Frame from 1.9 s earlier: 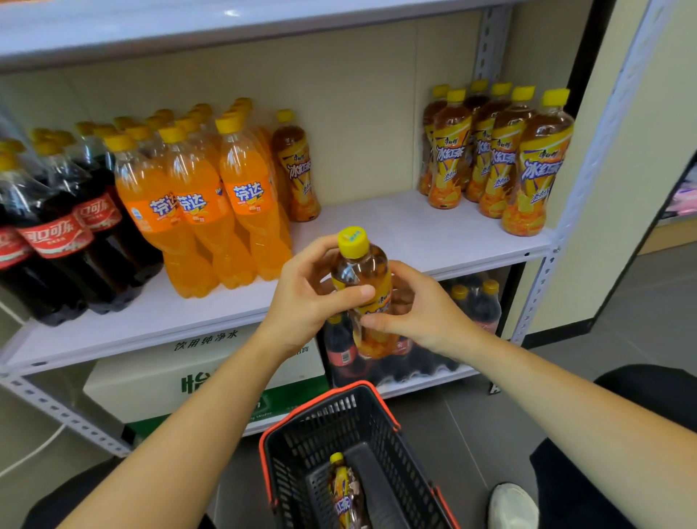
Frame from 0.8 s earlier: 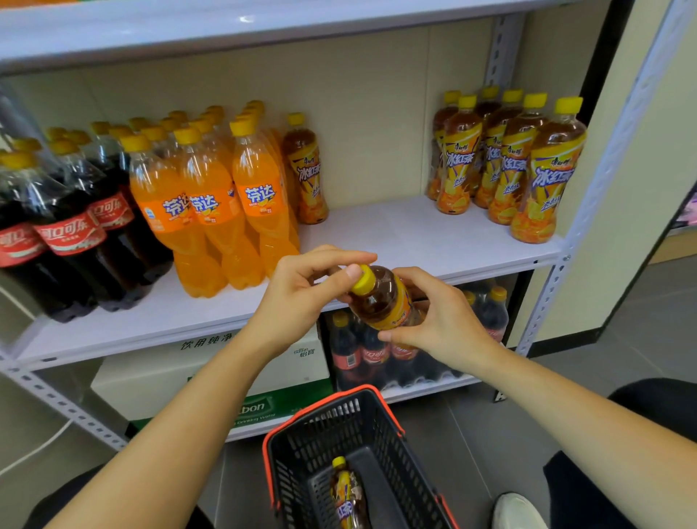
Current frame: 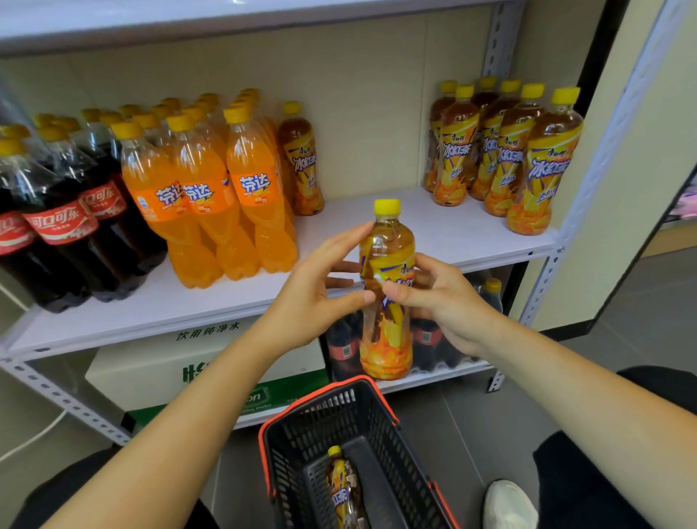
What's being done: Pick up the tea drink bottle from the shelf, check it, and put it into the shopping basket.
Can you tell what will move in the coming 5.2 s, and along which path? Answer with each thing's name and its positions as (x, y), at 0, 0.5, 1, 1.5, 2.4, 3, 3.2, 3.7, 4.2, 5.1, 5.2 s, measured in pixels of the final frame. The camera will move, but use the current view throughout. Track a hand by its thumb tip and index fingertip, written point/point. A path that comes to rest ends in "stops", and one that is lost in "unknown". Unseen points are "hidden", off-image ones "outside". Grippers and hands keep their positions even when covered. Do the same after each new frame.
iced tea bottle with yellow cap: (387, 292) (397, 275) (376, 264) (372, 266) (337, 196) (297, 173) stops
iced tea bottle with yellow cap: (456, 147) (456, 147) (456, 147) (456, 147) (456, 147) (456, 147) (456, 147) (456, 147) (454, 148) (411, 268) (394, 280)
left hand: (370, 291)/(368, 226) (378, 324)/(384, 275) (371, 267)/(364, 239) (355, 260)/(361, 234) (288, 255)/(254, 226) (288, 257)/(256, 227) (288, 258)/(256, 228) (363, 274)/(350, 248) (376, 278)/(364, 266) (391, 263)/(380, 236) (402, 275)/(380, 244)
right hand: (381, 287)/(380, 262) (409, 237)/(388, 256) (395, 252)/(377, 257) (395, 250)/(373, 259) (332, 229)/(361, 174) (302, 206)/(314, 184) (300, 207)/(314, 184) (423, 191)/(458, 174) (432, 178)/(456, 166) (388, 313)/(403, 282) (380, 326)/(397, 291)

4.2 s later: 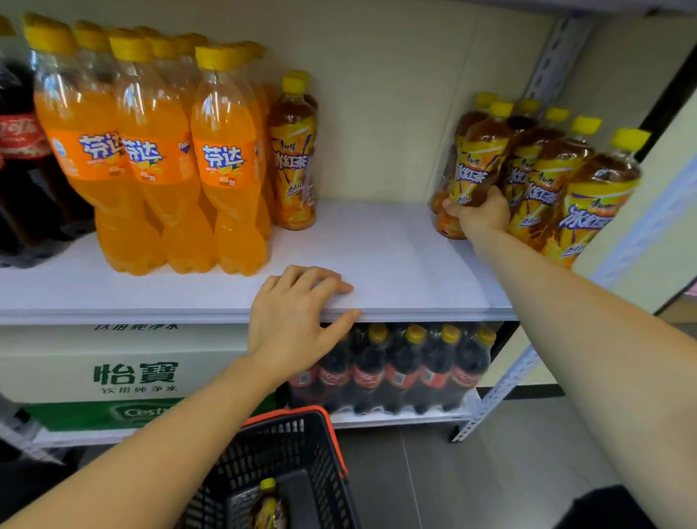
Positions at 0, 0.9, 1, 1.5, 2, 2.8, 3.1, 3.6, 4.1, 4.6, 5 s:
iced tea bottle with yellow cap: (476, 171) (404, 320) (378, 332) (339, 333) (330, 324) (332, 334) (328, 346) (350, 361) (360, 387) (360, 380) (354, 398)
left hand: (356, 307)/(344, 288) (379, 308)/(371, 262) (390, 329)/(369, 274) (326, 295)/(328, 255) (308, 271)/(312, 253) (307, 261)/(322, 251) (324, 272)/(333, 251) (331, 321)/(352, 254) (365, 364)/(381, 294) (356, 344)/(341, 339) (333, 320)/(356, 309)
right hand: (443, 199)/(472, 191) (360, 367)/(388, 327) (346, 382)/(377, 336) (347, 366)/(333, 343) (335, 388)/(325, 356) (345, 401)/(347, 346) (326, 409)/(341, 355) (333, 396)/(359, 333) (335, 394)/(376, 313) (336, 400)/(368, 321) (331, 408)/(366, 324)

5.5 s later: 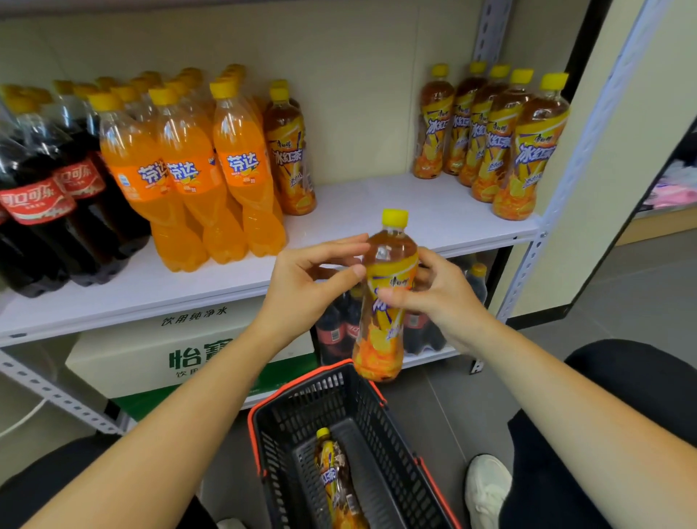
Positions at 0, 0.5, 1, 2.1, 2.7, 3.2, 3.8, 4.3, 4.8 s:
iced tea bottle with yellow cap: (386, 297) (410, 258) (388, 253) (305, 184) (284, 163) stops
iced tea bottle with yellow cap: (432, 122) (432, 122) (432, 122) (432, 122) (432, 122) (432, 122) (433, 122) (427, 145) (405, 230)
left hand: (359, 270)/(366, 242) (377, 294)/(377, 251) (377, 283)/(363, 222) (290, 277)/(268, 261) (292, 280)/(275, 275) (375, 262)/(360, 229) (375, 258)/(363, 232) (374, 256)/(359, 237) (356, 217)/(360, 214)
right hand: (379, 295)/(385, 259) (431, 223)/(410, 236) (409, 238)/(386, 243) (310, 219)/(327, 157) (291, 203)/(303, 172) (395, 183)/(416, 166) (413, 158)/(436, 144) (408, 182)/(419, 165) (394, 269)/(396, 245)

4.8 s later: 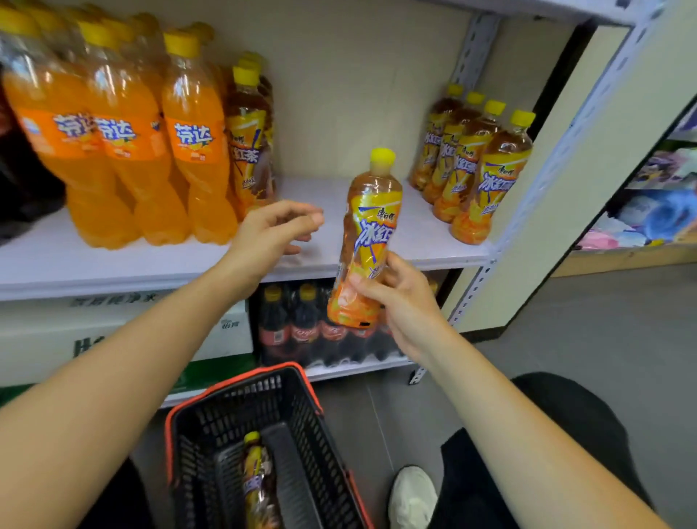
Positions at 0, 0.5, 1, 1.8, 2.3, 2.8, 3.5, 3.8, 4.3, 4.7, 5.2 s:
iced tea bottle with yellow cap: (366, 240) (324, 270) (317, 259) (315, 269) (309, 267) (325, 282) (331, 300) (327, 302) (321, 319) (341, 298) (338, 263)
left hand: (317, 218)/(322, 214) (320, 238)/(321, 237) (318, 242)/(312, 217) (314, 240)/(301, 217) (297, 226)/(293, 211) (316, 268)/(318, 219) (322, 274)/(315, 266) (307, 252)/(319, 249) (315, 267)/(314, 248) (322, 282)/(333, 253) (322, 280)/(324, 232)
right hand: (350, 278)/(355, 253) (346, 281)/(324, 276) (329, 299)/(328, 292) (322, 323)/(323, 281) (317, 323)/(327, 274) (319, 300)/(337, 265) (318, 332)/(335, 254) (316, 327)/(332, 257) (311, 326)/(328, 265) (355, 272)/(356, 256) (373, 249)/(357, 251)

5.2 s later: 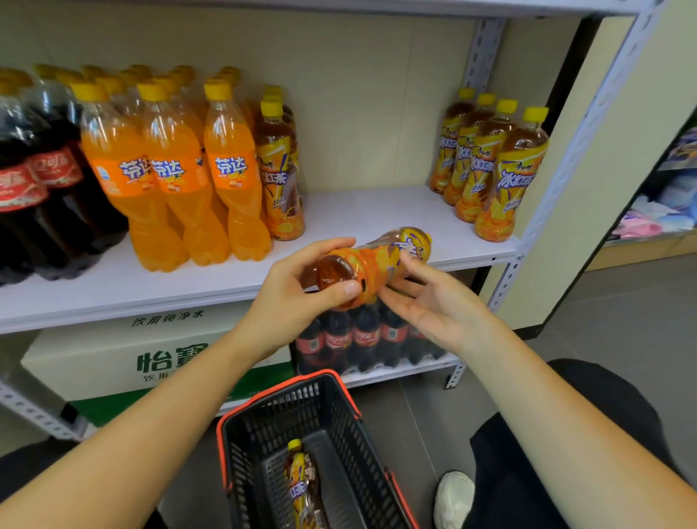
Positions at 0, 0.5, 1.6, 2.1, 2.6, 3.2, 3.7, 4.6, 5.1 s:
iced tea bottle with yellow cap: (367, 267) (369, 264) (311, 185) (281, 189) (332, 176) (312, 145) stops
iced tea bottle with yellow cap: (513, 176) (513, 176) (513, 176) (513, 176) (513, 176) (513, 176) (513, 176) (493, 175) (358, 245)
left hand: (353, 285)/(352, 241) (353, 288)/(348, 230) (267, 268)/(244, 229) (273, 272)/(248, 225) (310, 278)/(301, 250) (312, 277)/(300, 263) (327, 274)/(315, 264) (352, 250)/(355, 235) (343, 215)/(348, 212)
right hand: (398, 253)/(382, 257) (392, 254)/(376, 259) (305, 218)/(323, 175) (275, 221)/(297, 192) (324, 222)/(344, 196) (314, 183)/(322, 176) (362, 210)/(368, 192) (465, 209)/(492, 195) (365, 268)/(350, 260)

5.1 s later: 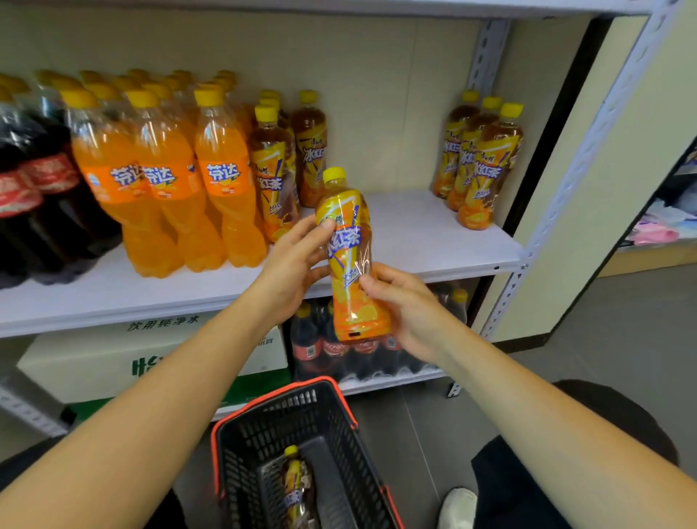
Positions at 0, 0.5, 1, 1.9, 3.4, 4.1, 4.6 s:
iced tea bottle with yellow cap: (350, 256) (309, 287) (313, 319) (329, 318) (349, 306) (359, 300) (386, 280)
left hand: (336, 223)/(342, 220) (310, 254)/(305, 239) (317, 276)/(317, 265) (323, 282)/(319, 251) (341, 297)/(341, 259) (326, 258)/(343, 254) (348, 289)/(352, 239)
right hand: (357, 279)/(344, 270) (315, 319)/(309, 298) (313, 356)/(321, 327) (328, 343)/(327, 316) (339, 336)/(347, 272) (345, 330)/(354, 267) (378, 273)/(384, 244)

